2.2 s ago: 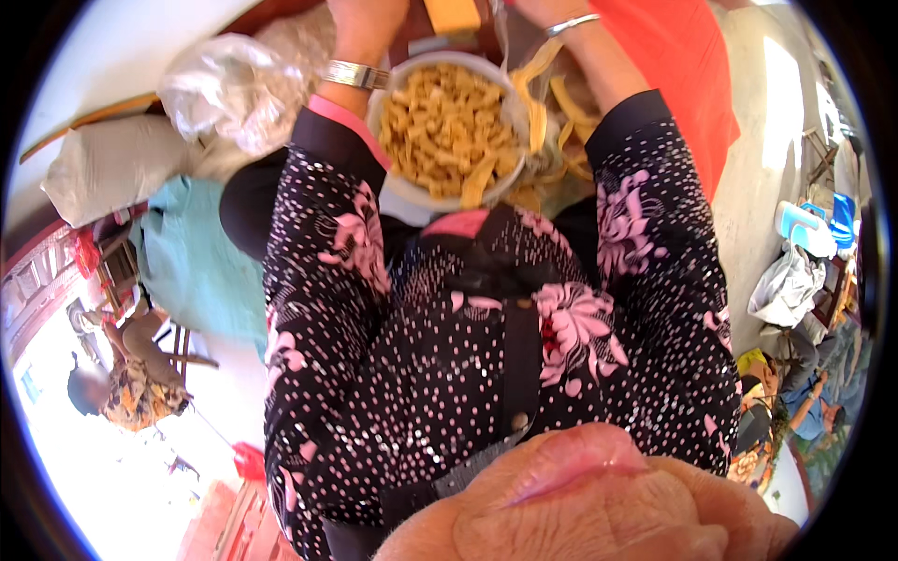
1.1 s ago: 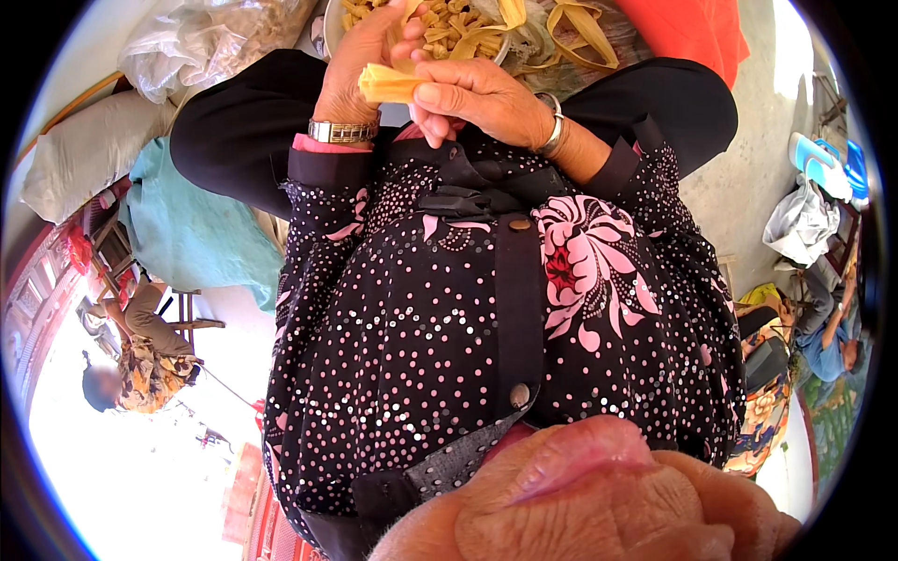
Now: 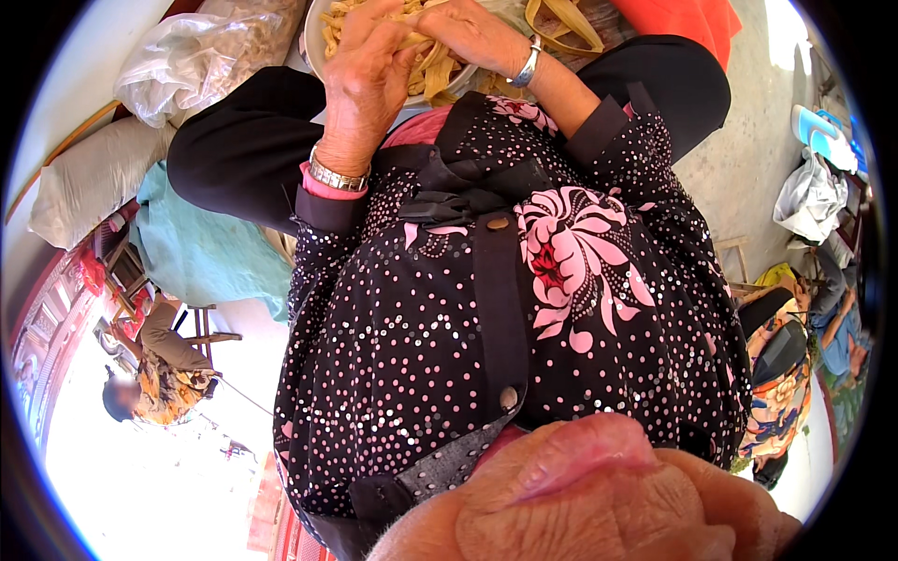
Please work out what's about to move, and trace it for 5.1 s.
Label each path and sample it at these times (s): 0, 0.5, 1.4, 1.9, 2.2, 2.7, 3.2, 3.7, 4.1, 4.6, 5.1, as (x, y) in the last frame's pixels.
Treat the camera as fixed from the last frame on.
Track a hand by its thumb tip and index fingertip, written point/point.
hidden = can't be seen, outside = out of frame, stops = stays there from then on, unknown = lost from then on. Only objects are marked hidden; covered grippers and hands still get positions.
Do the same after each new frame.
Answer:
long yellow tofu skin strip: (429, 53) (411, 44) (424, 49) (407, 53) (437, 41) (434, 35) (400, 30) outside (439, 11) (412, 32) (373, 81)
left hand: (407, 42)/(406, 28) (393, 4)/outside (381, 5)/(433, 1) (346, 13)/(401, 8) (322, 12)/(377, 4) (375, 14)/(396, 21) (339, 17)/(345, 19) unknown
right hand: (402, 35)/(400, 32) (434, 9)/(411, 11) (438, 2)/outside (486, 1)/(472, 29) (486, 33)/(498, 47) (452, 51)/(454, 45) (430, 36)/(454, 53) unknown

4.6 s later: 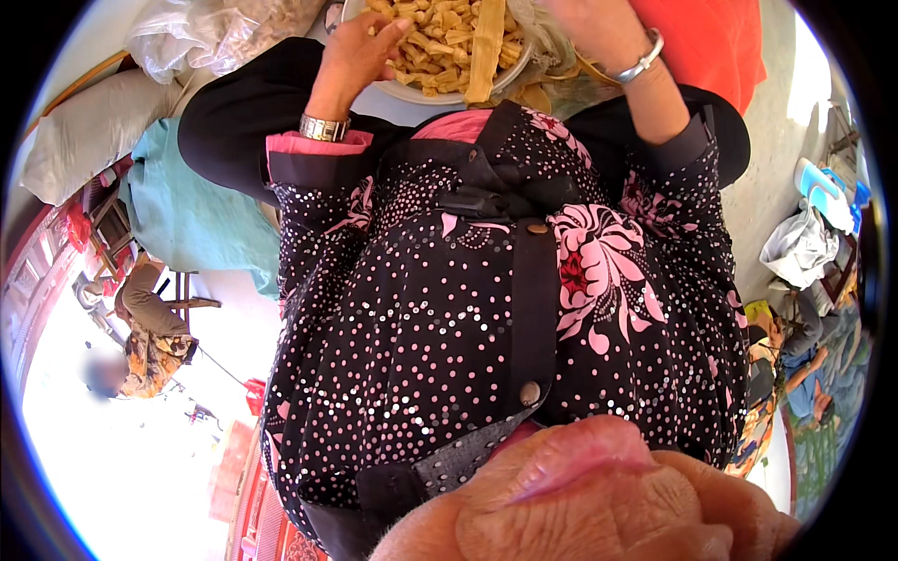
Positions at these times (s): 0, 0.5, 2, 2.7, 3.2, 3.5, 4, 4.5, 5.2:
long yellow tofu skin strip: (487, 42) (424, 75) (479, 58) (484, 63) (510, 53) (488, 43) (481, 48) (470, 47) outside
left hand: (414, 20)/(404, 23) (411, 7)/(427, 22) (477, 42)/(480, 3) (456, 8)/(505, 15) outside/(478, 13) (426, 12)/(477, 36) (440, 20)/(460, 28) (411, 20)/(415, 20) unknown
right hand: (462, 4)/outside (440, 100)/(415, 94) (498, 14)/(454, 24) (538, 17)/(496, 3) (554, 49)/(556, 67) (518, 50)/(532, 53) (497, 64)/(507, 51) (491, 63)/(505, 79) outside

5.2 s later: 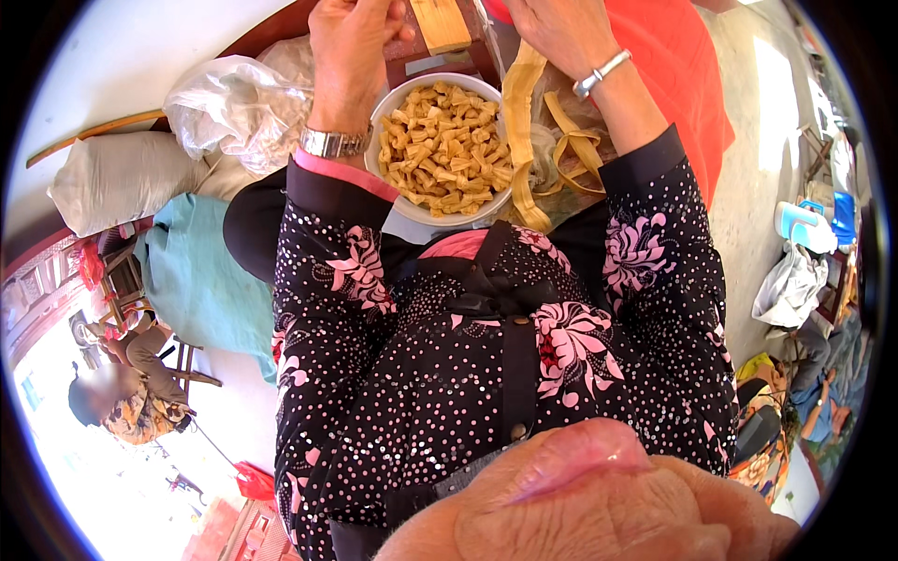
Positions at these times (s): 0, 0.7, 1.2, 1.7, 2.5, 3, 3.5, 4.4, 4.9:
long yellow tofu skin strip: (519, 109) (522, 164) (448, 179) (427, 186) (449, 166) (449, 181) (459, 184) (468, 188) (471, 175)
left hand: outside (421, 126)/(417, 140) (440, 136)/(472, 150) (403, 128)/(418, 135) (440, 159)/(439, 153) (437, 162)/(436, 151) (456, 166)/(471, 137) (425, 131)/(475, 143) (405, 126)/(451, 146)
right hand: outside (477, 101)/(488, 103) (421, 249)/(427, 253) (450, 201)/(449, 234) (455, 140)/(466, 154) (465, 158)/(456, 169) (482, 145)/(461, 163) (530, 143)/(515, 157) (502, 186)/(498, 199)

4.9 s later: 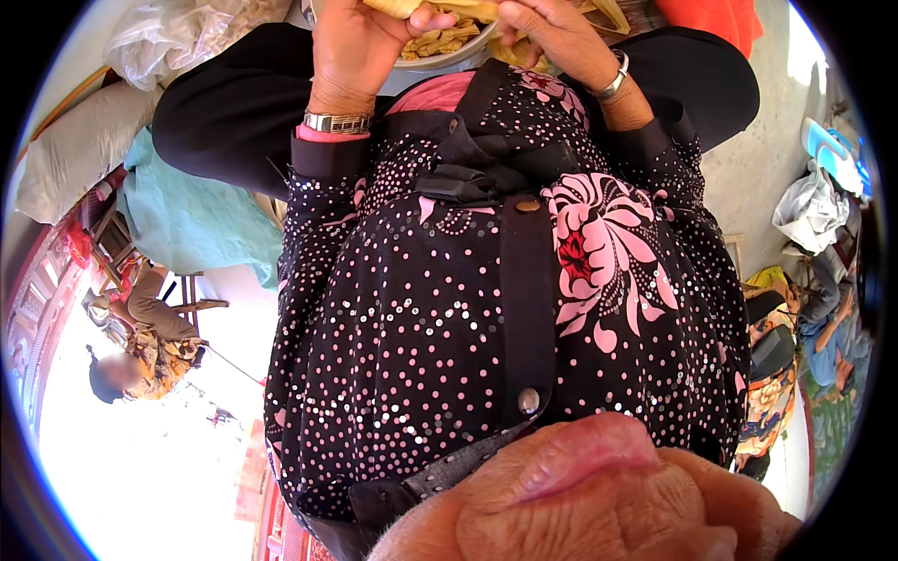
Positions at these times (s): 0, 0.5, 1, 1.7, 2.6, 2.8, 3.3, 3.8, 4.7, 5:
long yellow tofu skin strip: (442, 7) (451, 14) outside outside outside (391, 32) (391, 18) (414, 16) (439, 31) (435, 40)
right hand: (484, 17)/(481, 35) (456, 26)/(453, 29) outside/(494, 16) unknown

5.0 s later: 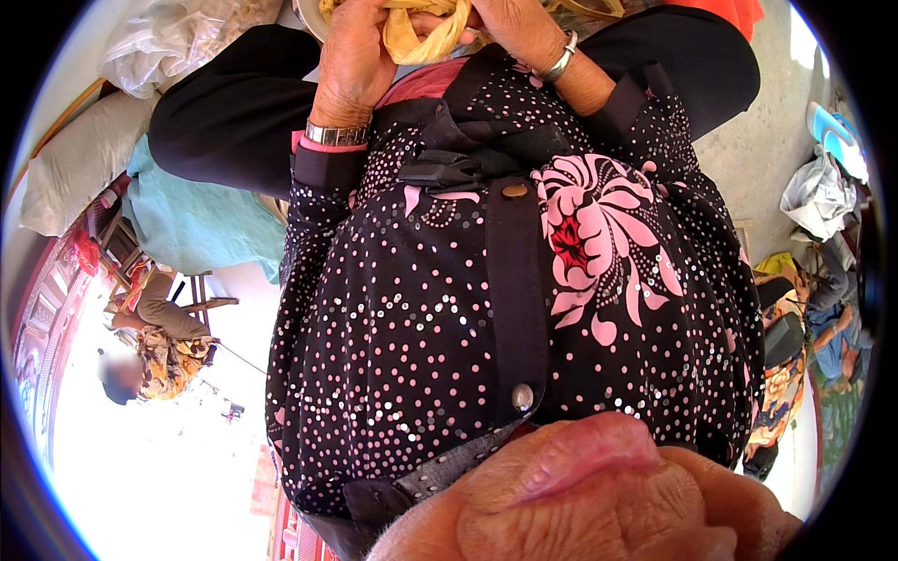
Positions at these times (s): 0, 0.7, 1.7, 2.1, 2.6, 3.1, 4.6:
long yellow tofu skin strip: (424, 31) (443, 6) outside outside outside outside (406, 34)
right hand: outside outside/(500, 21) outside unknown

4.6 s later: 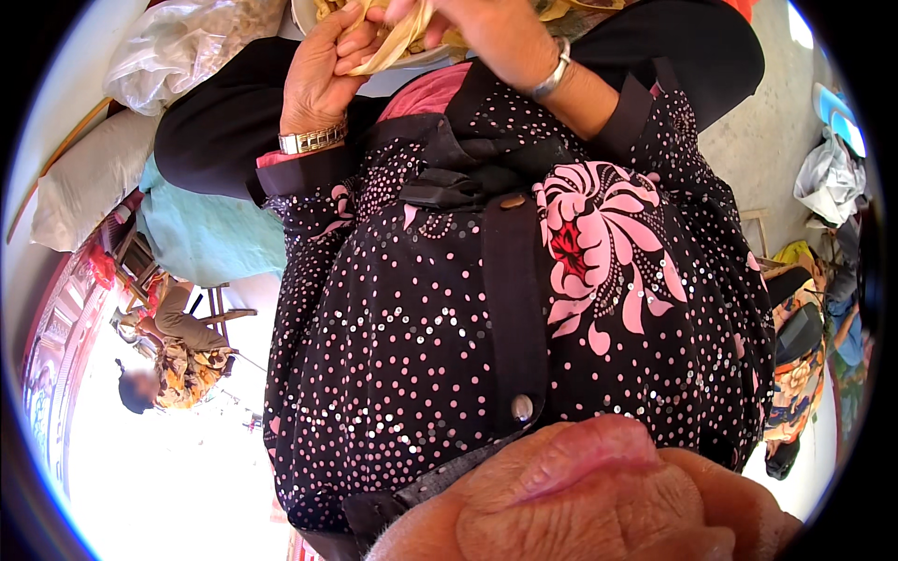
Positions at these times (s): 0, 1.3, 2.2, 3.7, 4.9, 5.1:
long yellow tofu skin strip: (397, 39) (413, 28) (435, 23) (452, 15) (429, 3) (422, 1)
left hand: (349, 20)/(367, 22) outside outside outside outside outside
right hand: outside outside outside (451, 3)/(467, 31) (454, 17)/(461, 24) (452, 11)/(464, 30)

